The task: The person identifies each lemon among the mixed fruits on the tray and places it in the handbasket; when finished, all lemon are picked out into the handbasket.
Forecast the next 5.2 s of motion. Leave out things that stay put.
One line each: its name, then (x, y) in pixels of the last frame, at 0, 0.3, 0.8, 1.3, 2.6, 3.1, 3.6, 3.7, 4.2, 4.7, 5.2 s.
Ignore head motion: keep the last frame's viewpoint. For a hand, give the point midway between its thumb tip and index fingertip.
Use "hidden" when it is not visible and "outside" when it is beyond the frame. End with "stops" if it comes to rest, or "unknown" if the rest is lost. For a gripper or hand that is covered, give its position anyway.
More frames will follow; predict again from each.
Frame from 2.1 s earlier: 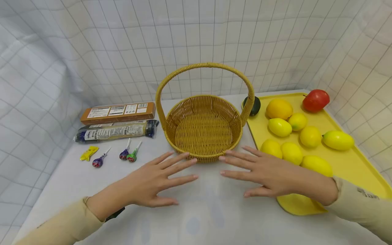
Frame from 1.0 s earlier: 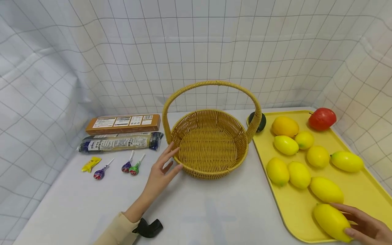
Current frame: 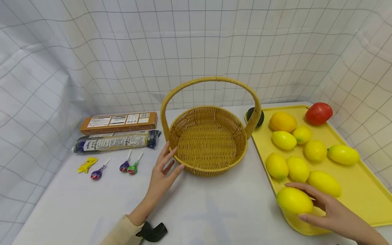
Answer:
yellow lemon: (295, 201) (239, 161) (191, 156) (188, 154) (191, 133) stops
yellow lemon: (277, 166) (277, 166) (277, 166) (277, 166) (277, 164) (247, 148) (194, 156) (194, 158) (191, 153) stops
right hand: (283, 197) (232, 159) (184, 152) (181, 150) (265, 159) (237, 145) (186, 153) (185, 156) (209, 139) (298, 153) (286, 157)

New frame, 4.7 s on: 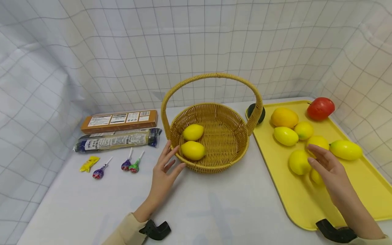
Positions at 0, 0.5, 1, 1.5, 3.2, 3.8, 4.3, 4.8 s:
yellow lemon: (300, 162) (296, 161) (280, 154) (227, 147) (185, 142) stops
yellow lemon: (317, 176) (317, 176) (317, 176) (317, 176) (317, 176) (305, 173) (249, 148) (212, 150)
right hand: (300, 150) (288, 153) (275, 148) (220, 142) (332, 169) (297, 168) (247, 142) (204, 148)

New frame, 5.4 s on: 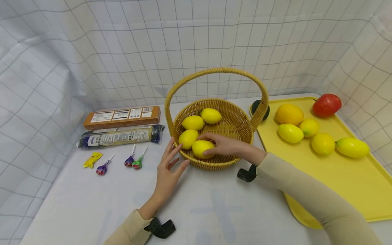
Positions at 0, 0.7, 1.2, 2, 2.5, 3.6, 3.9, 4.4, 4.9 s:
yellow lemon: (203, 149) (214, 130) stops
yellow lemon: (290, 133) (290, 133) (284, 133) (237, 147) (200, 145) (205, 148) stops
yellow lemon: (323, 144) (323, 144) (323, 144) (323, 144) (323, 144) (323, 144) (324, 145) (325, 145) (310, 150)
right hand: (194, 145) (292, 129) (277, 129) (229, 142) (191, 141) (209, 142) (282, 129) (314, 133) (295, 144)

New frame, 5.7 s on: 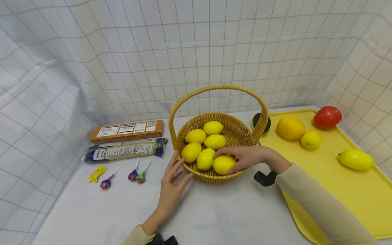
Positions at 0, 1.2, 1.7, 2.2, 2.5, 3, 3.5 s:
yellow lemon with green tip: (356, 160) (356, 160) (346, 156) (332, 160) (278, 164) (209, 161) (223, 161)

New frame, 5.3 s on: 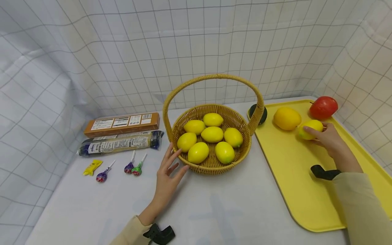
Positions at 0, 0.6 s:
yellow lemon: (311, 129) (234, 144)
right hand: (302, 125) (224, 138)

